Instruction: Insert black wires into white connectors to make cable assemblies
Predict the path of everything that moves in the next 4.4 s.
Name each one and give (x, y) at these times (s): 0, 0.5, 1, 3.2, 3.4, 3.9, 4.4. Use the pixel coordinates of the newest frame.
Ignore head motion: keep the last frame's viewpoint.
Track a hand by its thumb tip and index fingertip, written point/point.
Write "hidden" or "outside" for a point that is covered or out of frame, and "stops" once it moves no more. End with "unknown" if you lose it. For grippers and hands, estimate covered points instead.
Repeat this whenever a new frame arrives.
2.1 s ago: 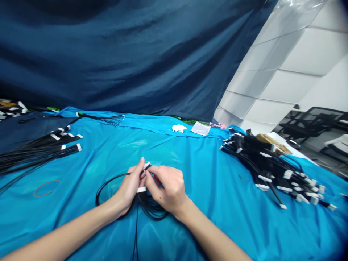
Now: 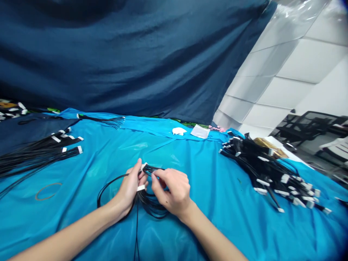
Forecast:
black wire cable assembly with white connectors: (144, 189) (140, 186) (136, 182) (135, 180) (135, 180) (132, 176) (133, 177)
left hand: (146, 160)/(142, 176) (142, 158)/(139, 174) (134, 163)/(134, 173) (138, 169)/(137, 177) (139, 169)/(138, 178) (136, 168)/(133, 173) (135, 167)/(132, 172)
right hand: (154, 178)/(152, 178) (157, 174)/(152, 174) (145, 184)/(139, 183) (138, 207)/(130, 210) (138, 208)/(129, 210) (144, 189)/(141, 189) (143, 189)/(138, 188)

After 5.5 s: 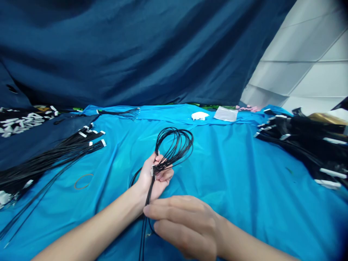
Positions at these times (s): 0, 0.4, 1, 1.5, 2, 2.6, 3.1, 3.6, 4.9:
black wire cable assembly with white connectors: (158, 169) (158, 170) (159, 170) (163, 179) (174, 176) stops
left hand: (160, 155)/(156, 163) (161, 154)/(157, 163) (159, 153)/(157, 162) (146, 142)/(155, 161) (159, 158)/(170, 171) (159, 156)/(169, 168) (164, 162)/(175, 170) (165, 161)/(175, 171) (173, 160)/(176, 173)
right hand: (174, 240)/(157, 237) (178, 225)/(159, 224) (249, 144)/(247, 143) (188, 168)/(182, 164) (178, 175)/(174, 176) (180, 169)/(176, 175) (179, 171)/(176, 178) (180, 171)/(176, 178) (178, 168)/(175, 175)

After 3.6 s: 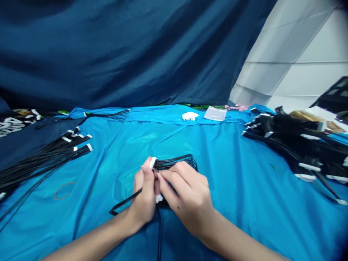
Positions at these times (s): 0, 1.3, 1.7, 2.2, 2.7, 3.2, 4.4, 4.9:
black wire cable assembly with white connectors: (159, 178) (160, 180) (145, 176) (149, 176) (148, 178) (152, 189) (154, 189) (155, 188)
left hand: (147, 165)/(160, 174) (156, 163)/(162, 176) (136, 142)/(145, 158) (142, 153)/(150, 164) (146, 154)/(151, 166) (140, 148)/(152, 168) (137, 160)/(154, 178) (139, 160)/(156, 178)
right hand: (163, 175)/(160, 183) (162, 172)/(160, 178) (159, 183)/(148, 177) (150, 191)/(143, 189) (165, 169)/(161, 170) (217, 129)/(213, 120) (161, 187)/(157, 182) (161, 187)/(157, 179)

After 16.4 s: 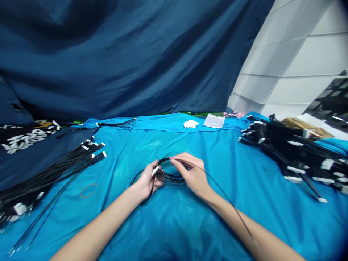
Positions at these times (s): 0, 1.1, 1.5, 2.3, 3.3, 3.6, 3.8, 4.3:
black wire cable assembly with white connectors: (160, 173) (168, 184) (169, 186) (170, 186) (170, 187) (171, 187) (171, 184) (172, 173)
left hand: (159, 162)/(160, 168) (157, 158)/(168, 171) (159, 161)/(168, 172) (161, 162)/(169, 171) (162, 161)/(170, 172) (164, 163)/(171, 176) (163, 160)/(168, 175) (177, 171)/(176, 169)
right hand: (173, 161)/(170, 161) (172, 170)/(172, 175) (171, 172)/(173, 178) (171, 173)/(174, 179) (170, 175)/(174, 180) (170, 175)/(173, 180) (170, 170)/(169, 166) (183, 152)/(181, 151)

